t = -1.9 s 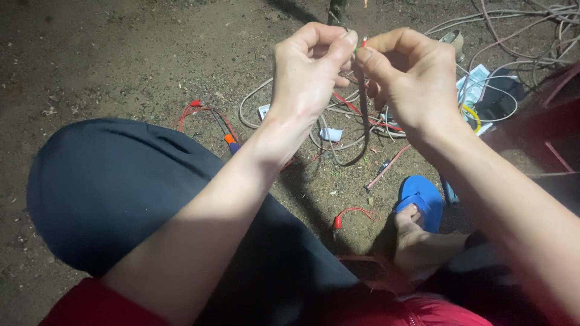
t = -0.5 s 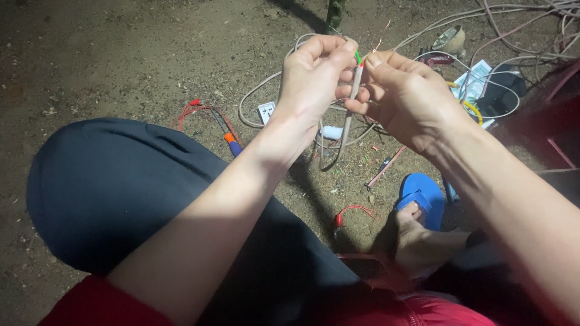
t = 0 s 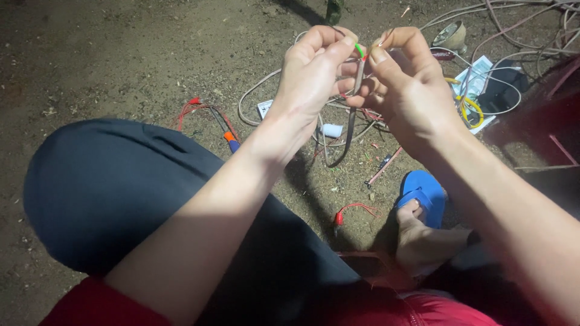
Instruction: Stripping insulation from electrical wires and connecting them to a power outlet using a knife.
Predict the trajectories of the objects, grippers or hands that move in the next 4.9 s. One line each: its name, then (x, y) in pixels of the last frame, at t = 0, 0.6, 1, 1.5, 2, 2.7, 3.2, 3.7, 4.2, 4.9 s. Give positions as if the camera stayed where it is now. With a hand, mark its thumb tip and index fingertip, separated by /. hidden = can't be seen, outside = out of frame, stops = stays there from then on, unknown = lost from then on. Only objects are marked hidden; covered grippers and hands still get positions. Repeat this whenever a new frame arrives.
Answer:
grey electrical cable with red and green wires: (355, 95) (361, 103) (365, 99) (367, 100) (368, 106) (367, 64) (396, 88) (371, 140) (379, 167) (355, 170)
orange power outlet box: hidden (283, 160) (283, 160) (283, 160) (283, 160) (283, 160) (283, 160) hidden hidden (240, 133)
left hand: (353, 40)/(352, 42) (346, 35)/(345, 36) (344, 28)/(348, 26) (354, 34)/(355, 40) (347, 33)/(353, 44) (350, 16)/(348, 9) (390, 72)/(392, 63) (369, 85)/(372, 91) (317, 115)/(309, 117) (247, 150)/(227, 133)
right hand: (372, 52)/(380, 50) (355, 72)/(361, 68) (357, 62)/(366, 76) (358, 62)/(368, 75) (348, 68)/(360, 70) (370, 72)/(387, 68) (405, 59)/(417, 62) (358, 116)/(377, 118) (377, 137)/(379, 146) (349, 137)/(355, 151)

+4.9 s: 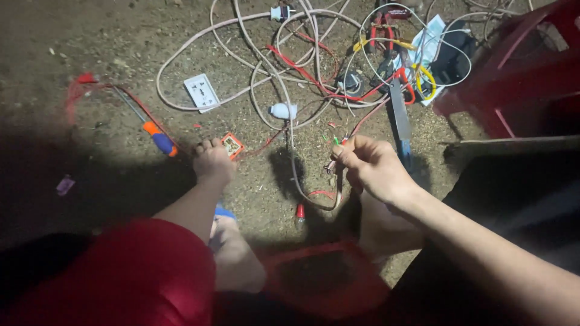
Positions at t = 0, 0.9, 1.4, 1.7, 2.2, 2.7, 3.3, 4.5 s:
grey electrical cable with red and green wires: (340, 181) (354, 160) (393, 98) (395, 82) (369, 89) (393, 59) (372, 85) (385, 98)
orange power outlet box: (230, 146) (283, 104) (326, 61) (366, 52) (362, 27) (375, 35) (354, 55) (365, 66)
left hand: (237, 163)/(216, 147) (297, 106)/(278, 112) (355, 37)/(342, 53) (401, 55)/(399, 54) (383, 59)/(378, 44) (392, 70)/(384, 51) (398, 64)/(387, 48) (405, 75)/(404, 66)
right hand: (333, 149)/(339, 163) (355, 117)/(351, 126) (397, 51)/(408, 64) (407, 25)/(416, 44) (409, 20)/(419, 23) (420, 20)/(433, 22) (421, 16)/(416, 26) (423, 14)/(413, 22)

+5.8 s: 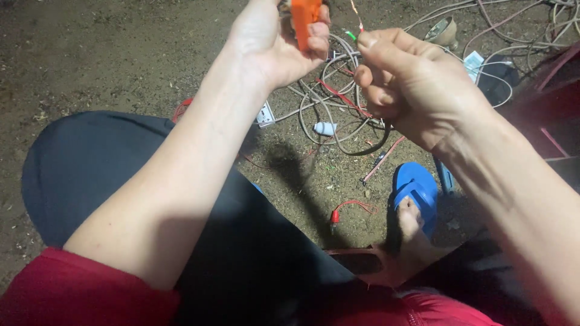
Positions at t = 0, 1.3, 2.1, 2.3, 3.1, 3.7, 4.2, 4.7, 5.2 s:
grey electrical cable with red and green wires: (387, 129) (375, 25) (379, 27) (379, 20) (374, 19) (397, 61) (392, 57) (393, 42) (389, 43)
orange power outlet box: (305, 18) (318, 22) (331, 16) (336, 16) (347, 22) (345, 25) (343, 24) (348, 26) (347, 30)
left hand: outside/(317, 3) outside/(342, 11) outside/(332, 3) outside/(338, 2) outside/(342, 13) outside/(346, 8) outside/(352, 14) (332, 4)/(347, 14) (347, 13)/(345, 12)
right hand: (359, 43)/(367, 50) (376, 24)/(375, 42) (382, 28)/(381, 41) (383, 21)/(381, 40) (372, 19)/(383, 25) (393, 5)/(395, 9) (368, 6)/(380, 12) (372, 4)/(383, 8) (370, 13)/(378, 19)

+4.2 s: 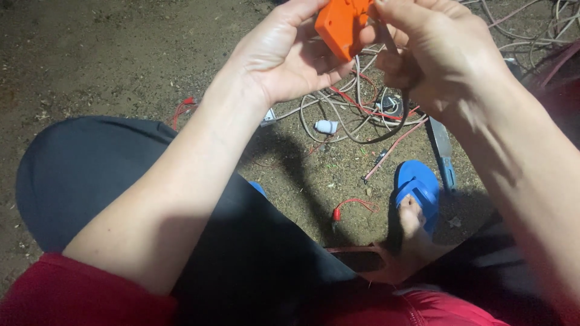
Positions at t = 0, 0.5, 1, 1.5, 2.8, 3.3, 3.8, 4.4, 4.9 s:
grey electrical cable with red and green wires: (394, 54) (395, 39) (390, 41) (407, 94) (412, 107) (400, 111) (391, 109) (395, 110) (399, 108)
orange power outlet box: (344, 22) (349, 24) (348, 28) (350, 27) (437, 24) (435, 28) (380, 33) (370, 56) (371, 57)
left hand: outside/(354, 11) (333, 2)/(348, 11) (348, 10)/(346, 10) (362, 22)/(357, 4) (389, 5)/(392, 7) (392, 16)/(397, 12) (359, 15)/(375, 17) (373, 44)/(373, 28) (376, 45)/(364, 36)
right hand: (370, 3)/(382, 9) (373, 1)/(384, 5) (372, 10)/(380, 17) (371, 11)/(377, 31) (466, 1)/(441, 18) (454, 11)/(409, 18) (406, 23)/(408, 47) (381, 36)/(389, 54) (381, 39)/(393, 59)

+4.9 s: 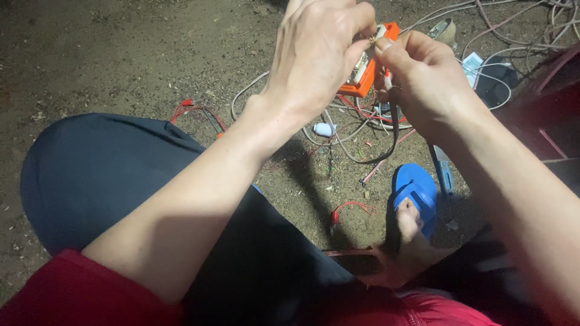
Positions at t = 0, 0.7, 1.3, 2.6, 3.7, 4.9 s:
grey electrical cable with red and green wires: (394, 110) (382, 108) (382, 99) (380, 80) (372, 77) (362, 87)
orange power outlet box: (367, 60) (372, 49) (369, 40) (370, 30) (365, 27) (366, 25)
left hand: (372, 48)/(360, 39) (357, 34)/(358, 31) (354, 18)/(353, 18) (353, 9)/(350, 24) (349, 2)/(355, 3) (369, 5)/(355, 11)
right hand: (377, 42)/(388, 62) (371, 52)/(381, 20) (376, 61)/(376, 44) (379, 32)/(376, 29) (379, 25)/(366, 28) (379, 21)/(375, 16)

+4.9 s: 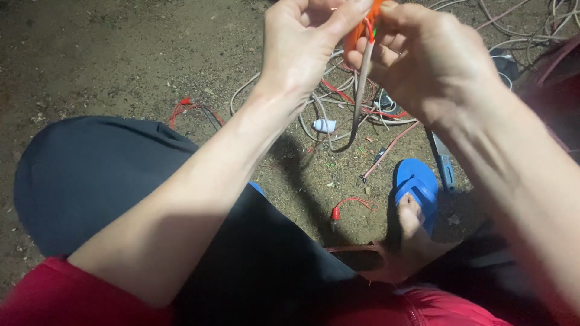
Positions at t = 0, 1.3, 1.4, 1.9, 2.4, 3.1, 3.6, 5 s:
grey electrical cable with red and green wires: (362, 83) (357, 75) (358, 74) (358, 73) (373, 68) (388, 60) (392, 66) (383, 77)
orange power outlet box: (364, 20) (359, 20) (361, 19) (364, 16) (367, 17) (376, 5) (375, 6) (361, 32)
left hand: outside/(353, 6) outside outside outside/(338, 2) outside (373, 2)/outside (376, 15)/(365, 24) (350, 23)/(339, 33)
right hand: (378, 15)/(374, 10) outside/(383, 2) outside outside/(388, 3) outside outside/(396, 13) unknown

